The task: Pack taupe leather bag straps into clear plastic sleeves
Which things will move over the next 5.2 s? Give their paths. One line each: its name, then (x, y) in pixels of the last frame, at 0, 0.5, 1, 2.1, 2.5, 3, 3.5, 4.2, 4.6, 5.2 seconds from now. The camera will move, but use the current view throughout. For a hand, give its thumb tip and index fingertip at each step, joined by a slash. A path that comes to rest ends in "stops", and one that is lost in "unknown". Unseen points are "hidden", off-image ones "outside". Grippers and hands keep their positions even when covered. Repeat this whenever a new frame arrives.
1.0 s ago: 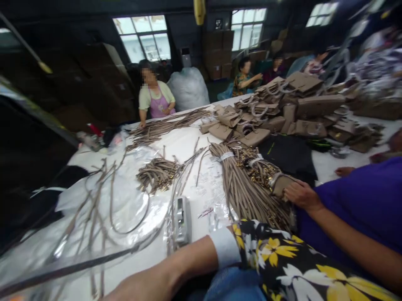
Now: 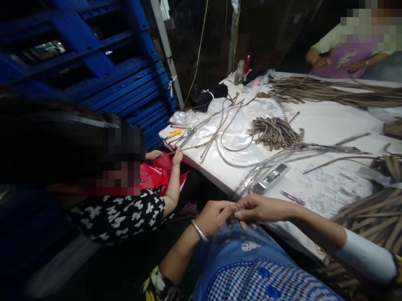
taupe leather strap in clear plastic sleeve: (234, 212) (229, 208) (225, 195) (214, 209) (210, 202) (220, 181) (212, 197) (215, 205) (220, 210) (244, 184)
left hand: (236, 207)/(241, 206) (224, 210)/(228, 214) (216, 203)/(220, 203) (210, 208)/(217, 209) (215, 207)/(213, 191) (217, 206)/(227, 214) (198, 198)/(205, 208) (204, 207)/(210, 218) (207, 203)/(209, 205) (240, 203)/(250, 211)
right hand: (237, 216)/(240, 226) (234, 207)/(239, 215) (234, 190)/(226, 190) unknown

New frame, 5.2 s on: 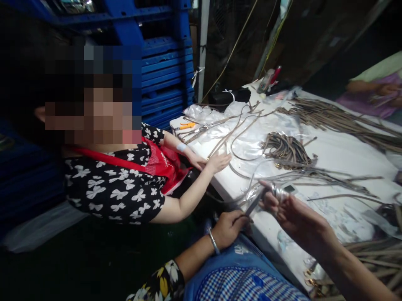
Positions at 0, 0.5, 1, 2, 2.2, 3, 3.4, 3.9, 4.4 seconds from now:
taupe leather strap in clear plastic sleeve: (258, 199) (249, 211) (255, 221) (246, 216) (257, 218) (250, 220) (255, 227) (276, 198) (267, 213)
left hand: (248, 218)/(255, 228) (246, 203)/(243, 218) (247, 221)/(254, 210) (240, 208)/(244, 201) (248, 221)/(255, 213) (252, 229)/(250, 228) (237, 211)/(250, 210) (265, 212)/(270, 219) (256, 215)/(270, 234)
right hand: (283, 195)/(263, 188) (254, 223)/(247, 216) (266, 221)/(259, 227) (261, 219)/(255, 231) (271, 217)/(262, 223) (257, 224)/(256, 229) (271, 240)/(262, 248) (292, 200)/(277, 183) (269, 226)/(259, 201)

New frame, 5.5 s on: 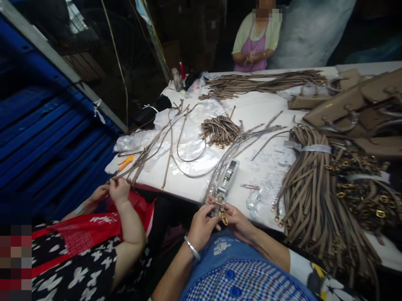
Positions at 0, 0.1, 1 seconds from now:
taupe leather strap in clear plastic sleeve: (219, 207) (222, 206) (244, 177)
left hand: (222, 215)/(221, 209) (225, 213)/(224, 206) (247, 181)/(240, 180)
right hand: (220, 218)/(212, 201) (222, 216)/(215, 199) (251, 179)/(238, 172)

